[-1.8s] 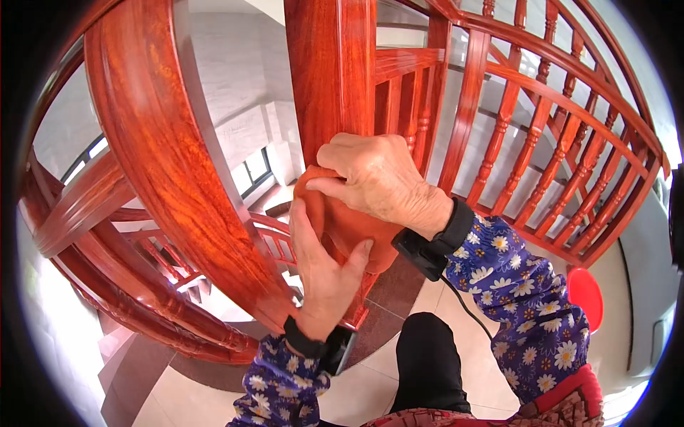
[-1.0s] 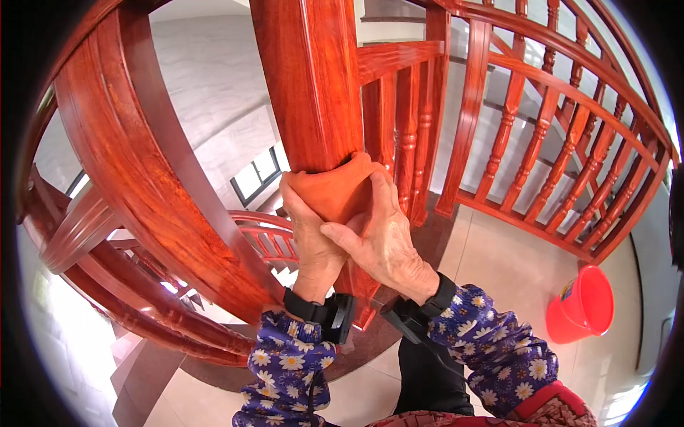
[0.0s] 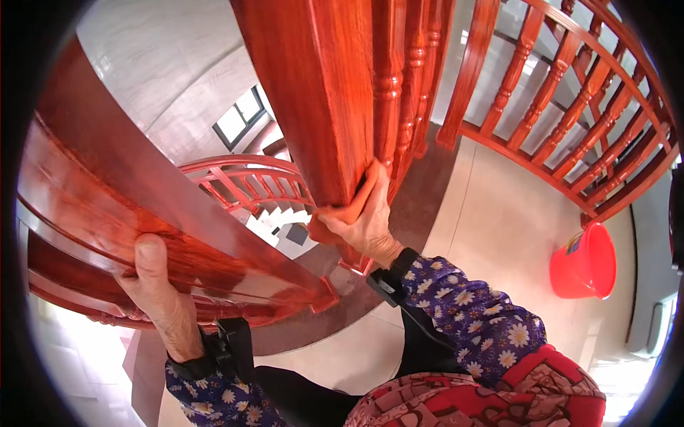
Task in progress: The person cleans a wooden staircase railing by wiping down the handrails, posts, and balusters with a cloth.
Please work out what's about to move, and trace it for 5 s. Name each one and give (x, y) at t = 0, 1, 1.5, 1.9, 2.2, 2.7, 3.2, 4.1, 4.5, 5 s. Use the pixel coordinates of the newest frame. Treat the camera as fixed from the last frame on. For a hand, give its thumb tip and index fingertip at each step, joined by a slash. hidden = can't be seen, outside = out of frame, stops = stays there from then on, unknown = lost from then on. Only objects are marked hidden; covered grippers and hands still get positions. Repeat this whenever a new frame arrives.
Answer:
orange cloth: (344, 211) (357, 227) (365, 259) (408, 137) outside (384, 159) (380, 209) (251, 7) (56, 132) (91, 142)
left hand: (145, 232)/(114, 219) (112, 262)/(104, 222) (131, 252)/(124, 234) (161, 240)/(131, 231) (155, 242)/(135, 234) (120, 269)/(115, 229) (122, 271)/(116, 242) (204, 214)/(165, 190) (198, 216)/(158, 185) (111, 283)/(76, 274)
right hand: (323, 214)/(373, 159) (332, 229)/(369, 183) (351, 258)/(370, 228) (377, 137)/(408, 115) (341, 11)/outside (370, 161)/(398, 137) (378, 199)/(382, 192) (255, 2)/outside unknown

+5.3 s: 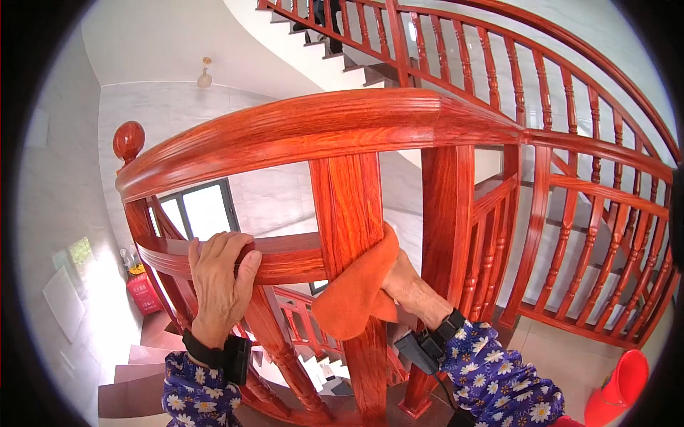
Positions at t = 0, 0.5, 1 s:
orange cloth: (356, 288) (365, 316) (386, 364)
left hand: (253, 253)/(243, 240) (263, 244)/(253, 237) (278, 164)/(268, 177)
right hand: (348, 259)/(364, 222) (357, 286)/(379, 247) (386, 340)/(389, 320)

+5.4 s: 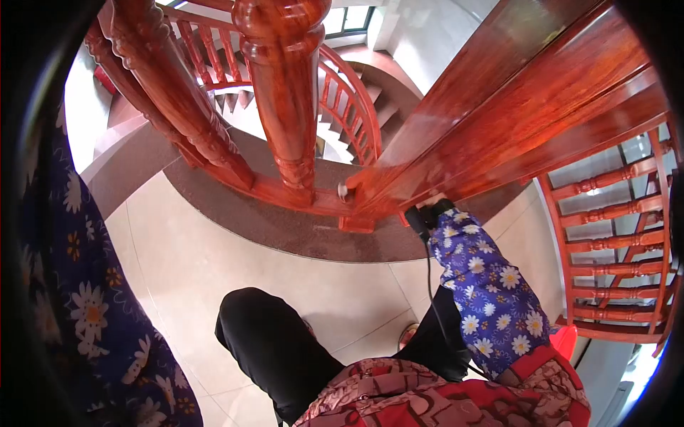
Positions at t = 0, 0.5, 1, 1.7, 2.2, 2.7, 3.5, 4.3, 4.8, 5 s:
orange cloth: hidden hidden hidden (470, 145) (449, 142) (457, 138) (465, 138) (469, 138) (465, 149) (457, 148)

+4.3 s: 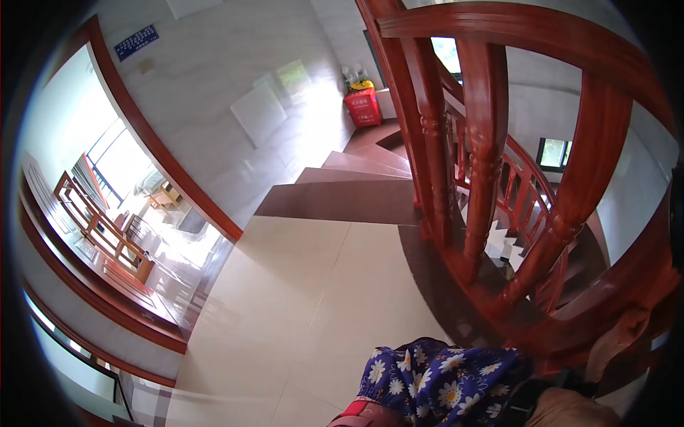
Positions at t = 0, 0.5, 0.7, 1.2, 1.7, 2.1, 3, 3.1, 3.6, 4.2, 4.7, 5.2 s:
orange cloth: (633, 322) (628, 331) (626, 329) (617, 326) (616, 325) (614, 330) (532, 336) (517, 312) (429, 163) (464, 203) (453, 231) (433, 84)
right hand: (635, 304)/(650, 308) (634, 310)/(650, 310) (625, 306)/(643, 297) (626, 312)/(636, 291) (621, 312)/(633, 293) (617, 312)/(632, 295) (522, 342)/(523, 329) (515, 316)/(511, 309) unknown

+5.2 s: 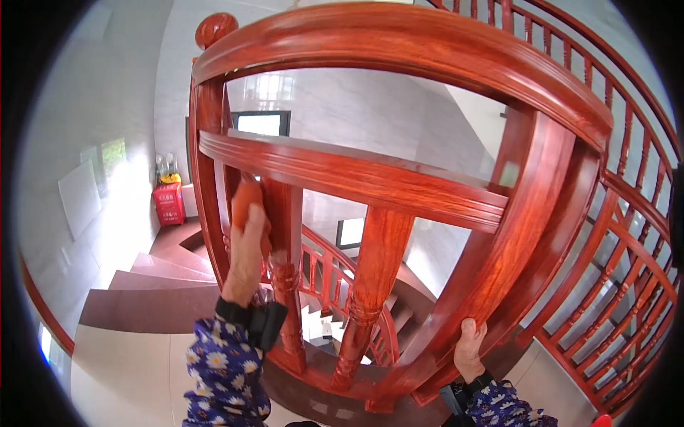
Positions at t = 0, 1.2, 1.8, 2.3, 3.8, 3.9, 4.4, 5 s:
orange cloth: (249, 208) (285, 290) (297, 342) (287, 363) (328, 371) (326, 377) (330, 361) (348, 396)
left hand: (254, 205)/(261, 201) (310, 317)/(312, 284) (308, 350)/(307, 335) (296, 379)/(294, 362) (328, 387)/(338, 372) (324, 393)/(334, 380) (332, 377)/(338, 361) (348, 399)/(353, 390)
right hand: (468, 318)/(470, 303) (465, 314)/(470, 294) (491, 310)/(485, 299) (500, 314)/(509, 298) (502, 312)/(507, 295) (502, 313)/(506, 296) (496, 313)/(501, 295) (492, 312)/(494, 293)

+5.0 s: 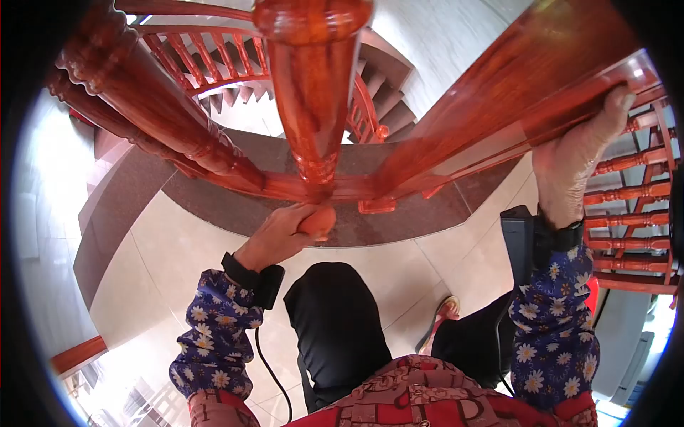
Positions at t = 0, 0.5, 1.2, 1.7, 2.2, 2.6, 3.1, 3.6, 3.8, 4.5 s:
orange cloth: (316, 221) (352, 175) (363, 156) (369, 178) (403, 153) (432, 132) (468, 107) (390, 172) (418, 147) hidden
left hand: (317, 228)/(322, 206) (365, 199)/(367, 169) (376, 180)/(372, 148) (381, 176)/(366, 165) (394, 142)/(391, 124) (369, 148)/(367, 141) (422, 100)/(376, 41) (443, 114)/(371, 49) (482, 113)/(379, 39) (508, 133)/(435, 41)
right hand: (626, 91)/(590, 50) (594, 80)/(568, 52) (600, 74)/(567, 38) unknown

